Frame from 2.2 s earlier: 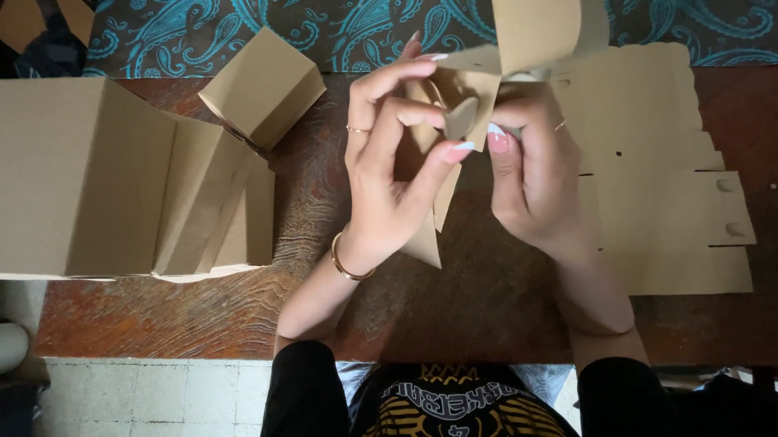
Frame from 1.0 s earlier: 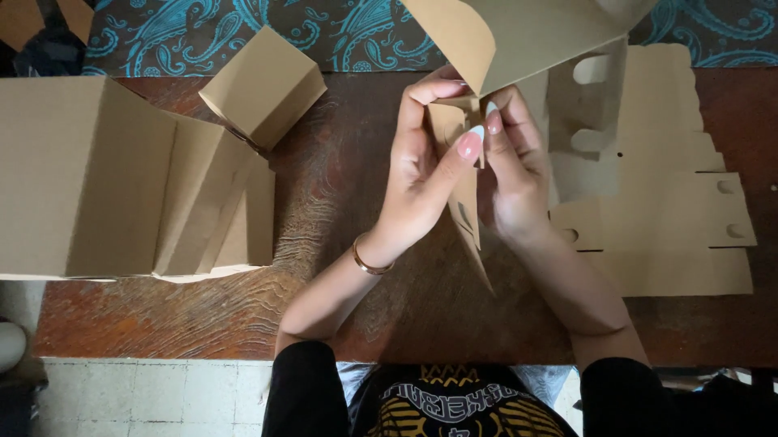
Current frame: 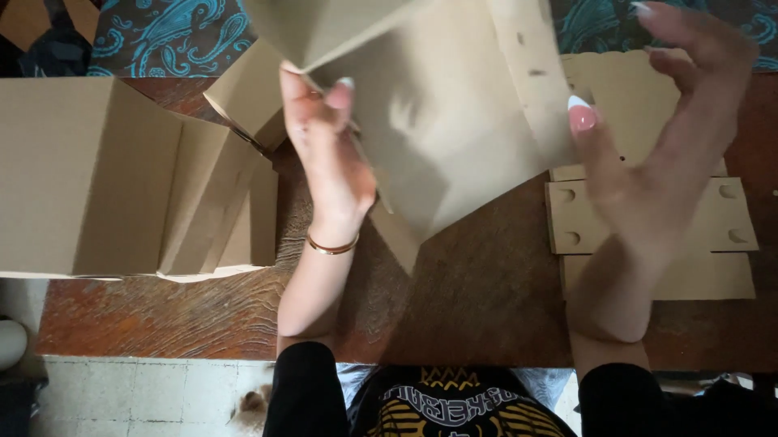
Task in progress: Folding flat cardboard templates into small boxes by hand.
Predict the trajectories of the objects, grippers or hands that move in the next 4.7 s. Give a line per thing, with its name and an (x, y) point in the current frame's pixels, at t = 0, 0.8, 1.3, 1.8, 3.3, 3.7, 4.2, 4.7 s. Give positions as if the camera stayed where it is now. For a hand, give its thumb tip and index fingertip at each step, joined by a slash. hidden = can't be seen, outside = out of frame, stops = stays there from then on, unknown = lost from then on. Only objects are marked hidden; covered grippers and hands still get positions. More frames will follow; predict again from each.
small brown cardboard box with scalloped lid: (419, 103) (408, 111) (445, 89) (423, 71) (526, 57) (515, 81) (529, 70) (497, 63)
left hand: (351, 90)/(315, 80) (288, 73)/(302, 82) (350, 90)/(349, 57) (334, 87)/(329, 74) (414, 90)/(446, 143) (384, 68)/(435, 147) (399, 88)/(366, 128) (417, 95)/(397, 135)
right hand: (577, 98)/(639, 32) (547, 148)/(520, 71) (619, 89)/(604, 26) (427, 168)/(460, 136) (468, 114)/(479, 127) (463, 169)/(479, 190) (491, 137)/(516, 139) (493, 110)/(508, 135)

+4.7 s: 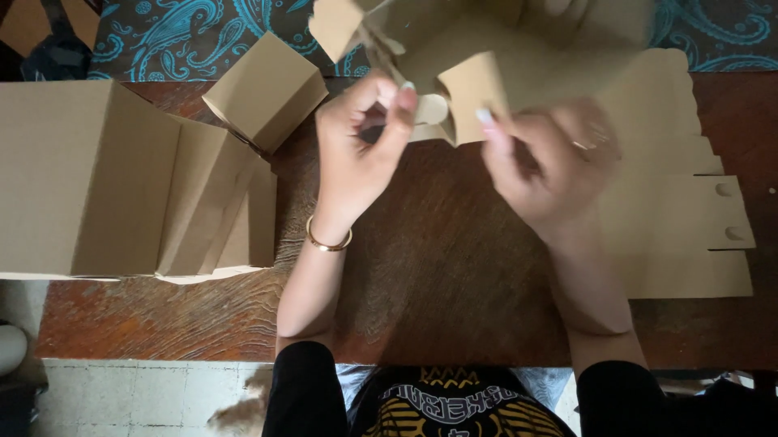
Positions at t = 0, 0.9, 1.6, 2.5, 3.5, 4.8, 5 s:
small brown cardboard box with scalloped lid: (492, 61) (446, 120) (445, 116) (442, 105) (435, 121) (395, 122) (395, 120)
left hand: (414, 94)/(394, 133) (421, 182)/(424, 185) (420, 183)/(427, 180) (425, 188)/(429, 183) (425, 188)/(412, 180) (435, 204)/(429, 175) (447, 219)/(434, 187)
right hand: (489, 108)/(504, 132) (447, 183)/(445, 182) (446, 184)/(443, 179) (447, 189)/(440, 176) (427, 204)/(429, 184) (468, 161)/(458, 142) (455, 176)/(446, 176)

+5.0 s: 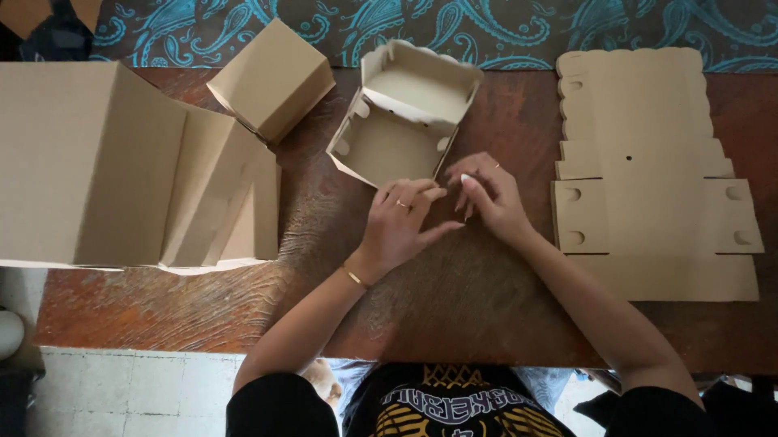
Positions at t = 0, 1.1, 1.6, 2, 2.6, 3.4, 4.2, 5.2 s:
small brown cardboard box with scalloped lid: (405, 118) (429, 115) (429, 107) (410, 118) (402, 126) (401, 127) (402, 125) (412, 131)
left hand: (454, 221)/(442, 187) (438, 216)/(437, 222) (421, 190)/(417, 188) (439, 197)/(432, 187) (438, 200)/(447, 184) (439, 199)/(438, 181) (440, 199)/(433, 167) (448, 216)/(446, 179)
right hand: (464, 177)/(454, 176) (464, 177)/(464, 170) (464, 181)/(460, 178) (448, 189)/(452, 186) (460, 170)/(460, 182) (456, 182)/(455, 191) (458, 181)/(454, 187) (452, 186)/(464, 194)

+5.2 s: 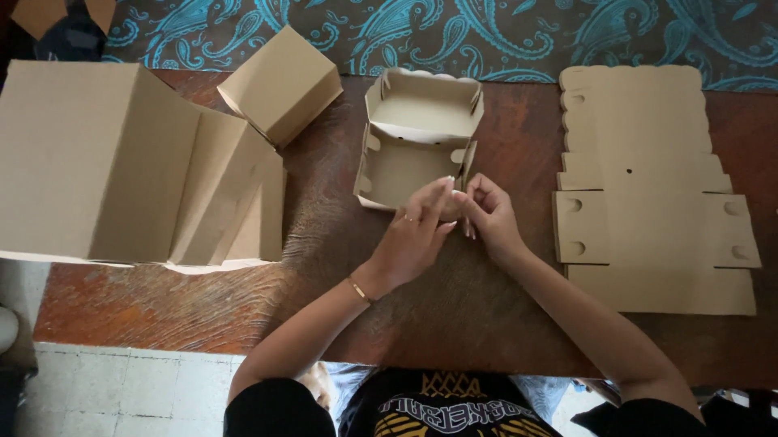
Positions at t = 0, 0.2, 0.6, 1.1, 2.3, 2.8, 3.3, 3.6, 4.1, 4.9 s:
small brown cardboard box with scalloped lid: (419, 140) (428, 141) (444, 147) (450, 157) (456, 184) (454, 180) (449, 184) (446, 187) (428, 185) (428, 179)
left hand: (453, 223)/(452, 187) (451, 226)/(454, 196) (393, 170)/(372, 137) (414, 188)/(393, 145) (393, 177)/(404, 141) (404, 233)/(406, 144) (403, 204)/(403, 150) (393, 188)/(398, 150) (374, 169)/(385, 152) (366, 170)/(377, 156)
right hand: (457, 194)/(468, 202) (469, 190)/(485, 199) (522, 153)/(519, 162) (500, 159)/(507, 134) (489, 175)/(499, 144) (511, 202)/(496, 134) (498, 207)/(485, 137) (496, 185)/(490, 147) (490, 241)/(494, 148) (456, 216)/(479, 158)

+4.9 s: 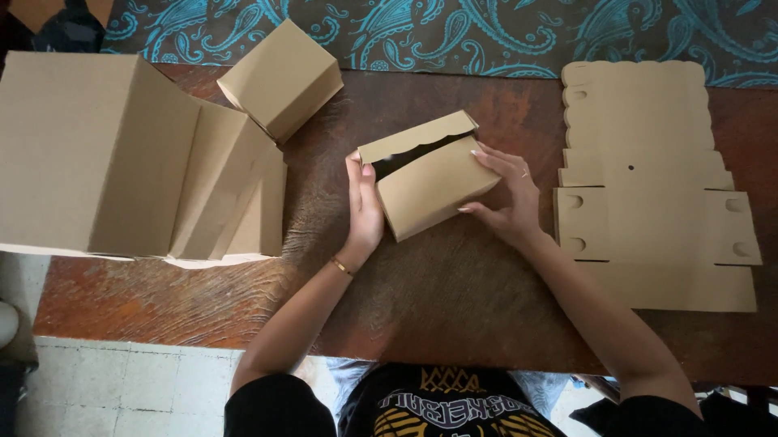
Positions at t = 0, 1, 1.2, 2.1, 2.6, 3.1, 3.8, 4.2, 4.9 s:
small brown cardboard box with scalloped lid: (428, 174) (438, 179) (444, 179) (455, 175) (458, 171) (456, 177) (457, 178) (458, 178) (448, 191)
left hand: (366, 165)/(377, 150) (394, 186)/(397, 165) (401, 186)/(399, 161) (418, 194)/(407, 167) (407, 189)/(397, 151) (403, 185)/(390, 138) (400, 184)/(405, 160) (402, 188)/(407, 165) (426, 205)/(391, 147)
right hand: (456, 211)/(480, 153) (441, 252)/(478, 151) (446, 240)/(484, 152) (459, 221)/(497, 151) (461, 208)/(510, 151) (471, 203)/(515, 138) (473, 196)/(504, 141) (482, 189)/(512, 130) (511, 167)/(492, 147)

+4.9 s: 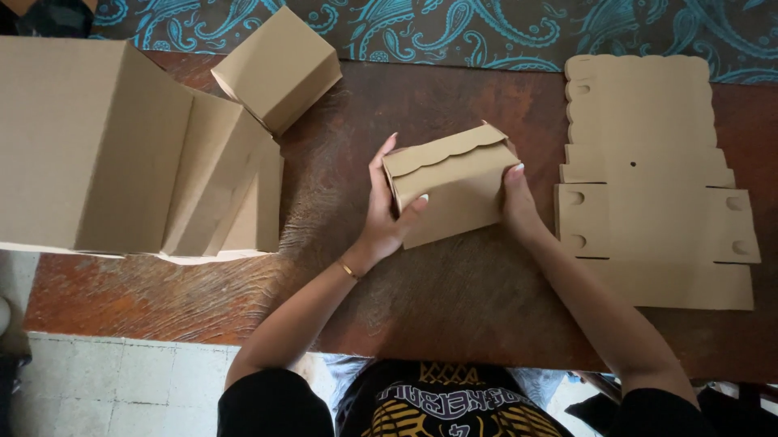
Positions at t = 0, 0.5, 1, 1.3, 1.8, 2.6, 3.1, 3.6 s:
small brown cardboard box with scalloped lid: (450, 185) (464, 160) (451, 158) (442, 159) (443, 148) (442, 147) (440, 145) (440, 141)
left hand: (428, 199)/(393, 139) (427, 193)/(393, 124) (408, 179)/(391, 123) (418, 175)/(383, 127) (413, 169)/(380, 126) (403, 166)/(377, 123) (403, 164)/(375, 121) (400, 165)/(372, 125)
right hand: (514, 161)/(495, 140) (514, 184)/(534, 119) (522, 171)/(515, 116) (489, 163)/(499, 123) (479, 168)/(490, 131) (457, 191)/(493, 127) (455, 185)/(494, 125) (466, 174)/(483, 131)

